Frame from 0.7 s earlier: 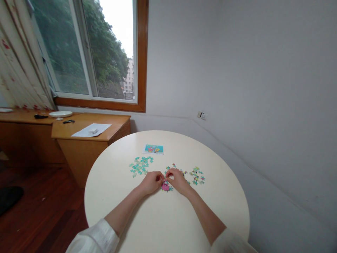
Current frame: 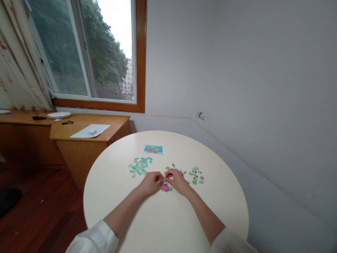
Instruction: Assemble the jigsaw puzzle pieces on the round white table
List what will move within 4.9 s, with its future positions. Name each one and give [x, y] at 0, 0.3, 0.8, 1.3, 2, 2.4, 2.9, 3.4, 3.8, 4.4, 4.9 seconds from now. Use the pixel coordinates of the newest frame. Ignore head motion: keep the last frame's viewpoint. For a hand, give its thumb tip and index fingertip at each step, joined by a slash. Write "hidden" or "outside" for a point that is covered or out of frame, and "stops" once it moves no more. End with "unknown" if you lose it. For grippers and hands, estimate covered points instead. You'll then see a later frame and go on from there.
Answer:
right hand: [167, 178]/[165, 179] [167, 178]/[165, 179] [167, 178]/[165, 179] [167, 176]/[166, 177] [172, 171]/[170, 167] [172, 171]/[171, 167] [172, 171]/[171, 167] [173, 170]/[171, 166] [174, 169]/[171, 169] [174, 171]/[172, 169] [174, 170]/[174, 170]

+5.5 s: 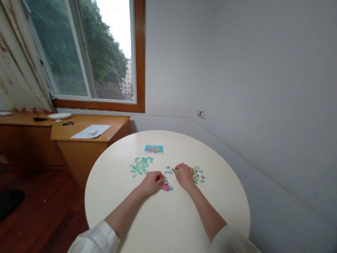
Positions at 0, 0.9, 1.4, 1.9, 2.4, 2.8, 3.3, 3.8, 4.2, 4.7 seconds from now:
pink and green jigsaw piece: [173, 169] [173, 169] [173, 169] [172, 168] [168, 168] [165, 173] [166, 173] [165, 173] [166, 173] [169, 177]
right hand: [175, 170]/[175, 169] [174, 170]/[175, 169] [174, 170]/[174, 170] [175, 169]/[173, 170] [171, 170]/[167, 171] [165, 174]/[164, 174] [166, 171]/[165, 170] [165, 173]/[163, 173] [166, 172]/[164, 171] [170, 178]/[168, 178]

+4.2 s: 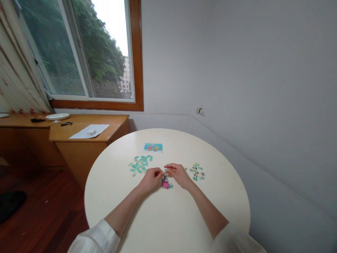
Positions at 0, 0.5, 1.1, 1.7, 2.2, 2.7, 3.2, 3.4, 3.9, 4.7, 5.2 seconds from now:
pink and green jigsaw piece: [165, 171] [169, 175] [169, 177] [167, 179] [167, 178] [167, 178] [167, 178] [167, 178] [167, 177] [168, 175] [173, 168]
left hand: [164, 172]/[163, 179] [162, 175]/[163, 178] [163, 178]/[165, 179] [165, 182]/[166, 180] [165, 182]/[166, 180] [165, 182]/[166, 180] [165, 182]/[166, 180] [165, 182]/[166, 180] [165, 182]/[166, 180] [164, 181]/[166, 180] [162, 179]/[165, 180]
right hand: [165, 170]/[163, 169] [169, 175]/[167, 176] [169, 178]/[168, 180] [169, 178]/[166, 179] [169, 178]/[166, 180] [169, 179]/[166, 180] [169, 179]/[166, 180] [169, 179]/[166, 179] [170, 179]/[167, 179] [169, 176]/[168, 177] [174, 168]/[172, 171]

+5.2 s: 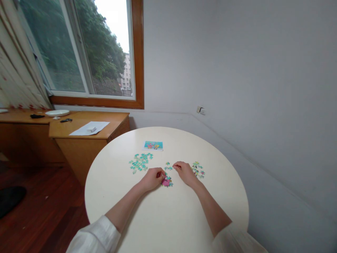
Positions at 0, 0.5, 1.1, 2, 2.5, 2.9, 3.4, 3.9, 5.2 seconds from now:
turquoise jigsaw piece: hidden [177, 169] [177, 169] [177, 169] [177, 169] [176, 168] [176, 167] [175, 168] [170, 166]

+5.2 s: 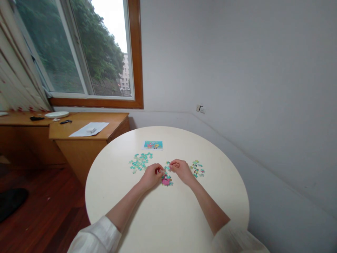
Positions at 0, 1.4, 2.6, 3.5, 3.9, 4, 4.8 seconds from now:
turquoise jigsaw piece: [170, 165] [164, 169] [164, 172] stops
right hand: [169, 166]/[170, 166] [164, 171]/[165, 170] [167, 171]/[166, 172] [168, 180]/[168, 174] stops

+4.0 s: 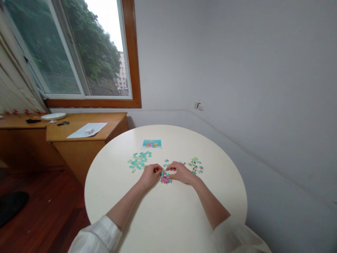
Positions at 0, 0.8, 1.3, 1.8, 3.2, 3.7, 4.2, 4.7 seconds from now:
turquoise jigsaw piece: [163, 172] [163, 172] [164, 172] [165, 171] [167, 169] [173, 162] hidden hidden
right hand: [167, 177]/[166, 171] [167, 178]/[166, 171] [167, 177]/[166, 171] [167, 178]/[166, 171] [169, 170]/[167, 170] [176, 162]/[172, 163] [172, 167]/[168, 164] [172, 167]/[168, 165]

